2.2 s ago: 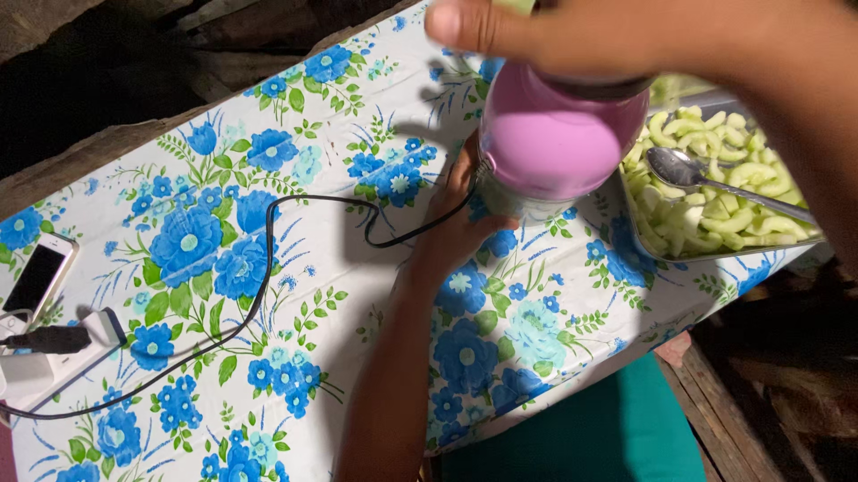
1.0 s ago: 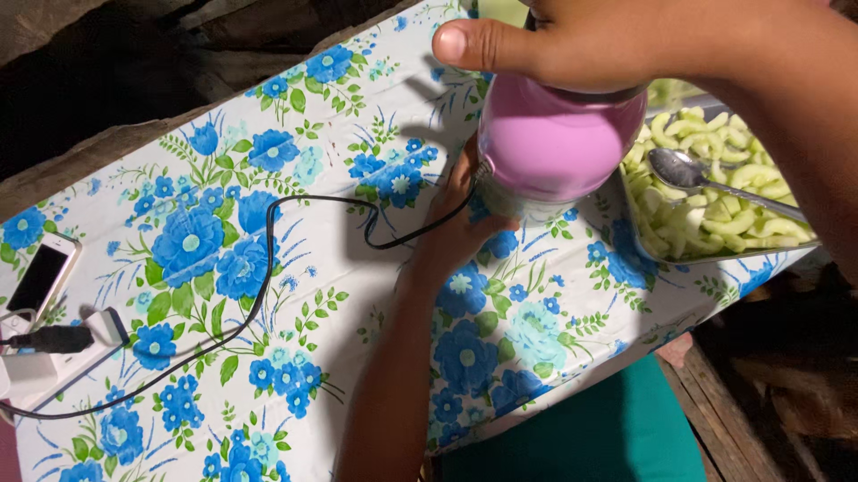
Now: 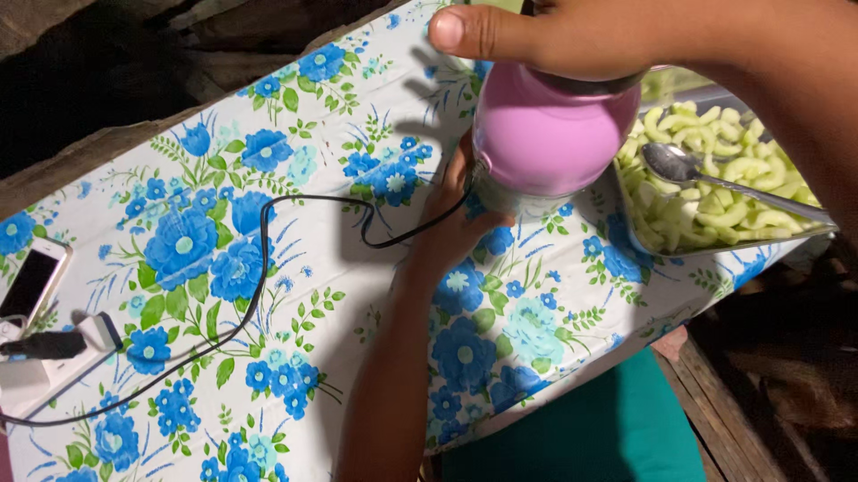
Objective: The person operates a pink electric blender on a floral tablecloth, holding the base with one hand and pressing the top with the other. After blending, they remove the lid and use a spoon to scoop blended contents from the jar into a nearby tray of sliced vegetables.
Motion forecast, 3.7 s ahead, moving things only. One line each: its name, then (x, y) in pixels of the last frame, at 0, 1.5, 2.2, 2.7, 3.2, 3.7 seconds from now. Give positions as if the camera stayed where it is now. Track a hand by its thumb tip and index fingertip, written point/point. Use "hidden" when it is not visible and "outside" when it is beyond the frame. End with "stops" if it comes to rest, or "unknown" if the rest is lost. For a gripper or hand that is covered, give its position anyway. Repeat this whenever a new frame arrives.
pink electric blender: (548, 134) (528, 152) (533, 154) (537, 156) (525, 146) (503, 122)
left hand: (521, 224)/(473, 127) (503, 218)/(454, 143) (451, 173)/(444, 184) (453, 174)/(457, 186) (453, 190)/(452, 161) (480, 211)/(454, 137)

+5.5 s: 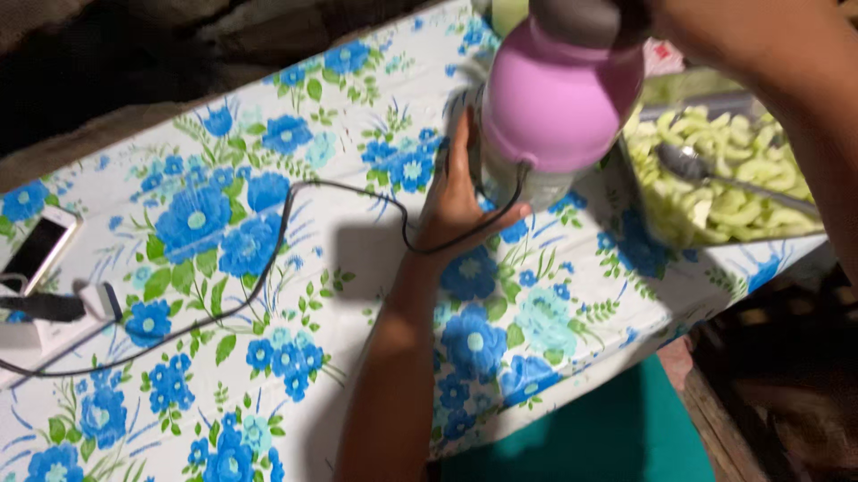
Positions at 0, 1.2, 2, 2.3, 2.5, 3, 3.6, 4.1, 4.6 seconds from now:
left hand: (529, 212)/(462, 108) (536, 206)/(479, 102) (528, 203)/(477, 102) (528, 200)/(476, 98) (522, 193)/(477, 104) (520, 197)/(483, 112) (521, 195)/(484, 108) (522, 189)/(481, 109) (517, 197)/(477, 120)

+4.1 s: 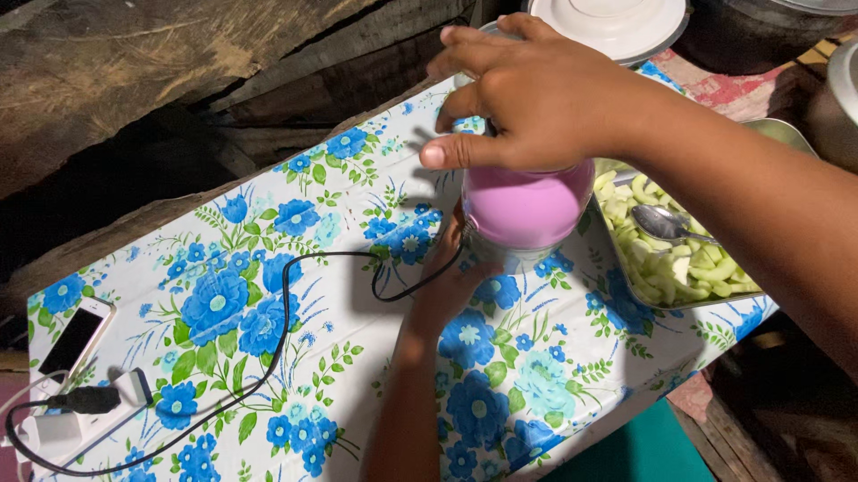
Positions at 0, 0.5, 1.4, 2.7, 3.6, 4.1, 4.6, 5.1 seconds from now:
right hand: (439, 168)/(443, 123) (443, 151)/(446, 112) (446, 161)/(456, 115) (440, 173)/(445, 128) (418, 150)/(446, 116) (416, 152)/(441, 107) (435, 156)/(446, 112) (439, 152)/(447, 123)

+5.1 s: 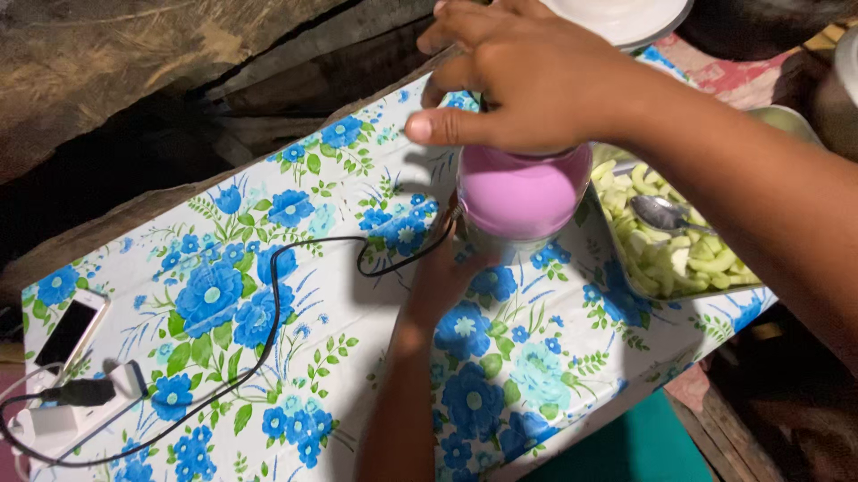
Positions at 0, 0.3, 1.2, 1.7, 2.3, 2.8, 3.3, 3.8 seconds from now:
right hand: (428, 138)/(439, 108) (424, 132)/(435, 99) (426, 131)/(441, 98) (427, 125)/(450, 86) (427, 129)/(445, 92) (422, 133)/(436, 104) (427, 135)/(439, 104) (459, 125)/(464, 96)

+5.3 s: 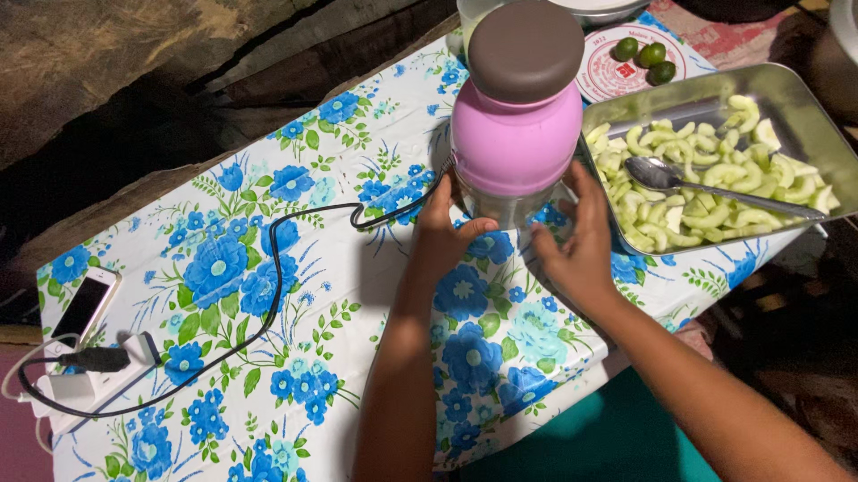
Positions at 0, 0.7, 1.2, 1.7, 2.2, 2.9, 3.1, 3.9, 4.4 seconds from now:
left hand: (502, 232)/(465, 169) (511, 246)/(453, 152) (510, 240)/(451, 149) (509, 236)/(462, 159) (509, 234)/(453, 145) stops
right hand: (532, 228)/(577, 162) (478, 149)/(596, 7) (410, 98)/(432, 37) (398, 52)/(449, 36) (397, 74)/(423, 50) (393, 63)/(423, 38) (393, 57)/(419, 34) (403, 56)/(434, 40) (400, 84)/(446, 54)

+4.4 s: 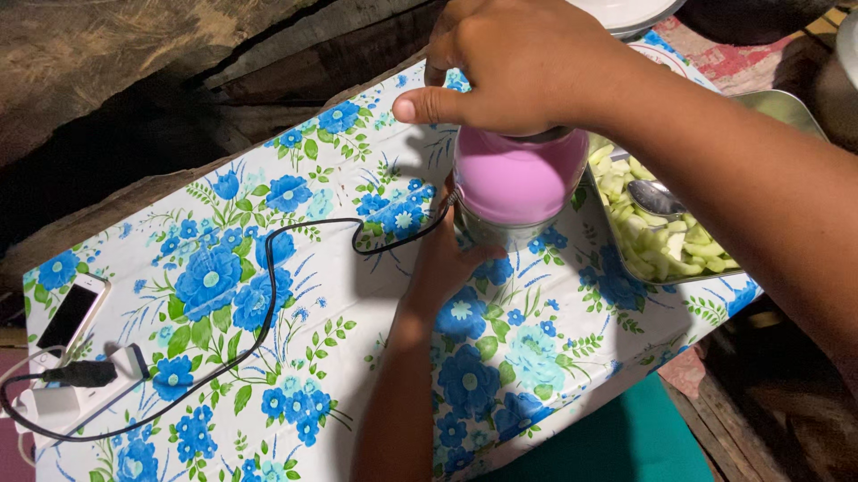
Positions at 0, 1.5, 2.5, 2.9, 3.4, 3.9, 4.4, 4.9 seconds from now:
left hand: (509, 255)/(460, 171) (509, 258)/(456, 171) (507, 285)/(440, 169) (498, 270)/(454, 174) (497, 265)/(453, 170) (485, 268)/(443, 173) (493, 264)/(447, 182) (440, 207)/(445, 191)
right hand: (407, 114)/(453, 79) (412, 124)/(448, 83) (505, 208)/(590, 24) (503, 223)/(594, 55) (487, 142)/outside (416, 127)/(425, 53) (469, 111)/(474, 23) (497, 213)/(597, 51)

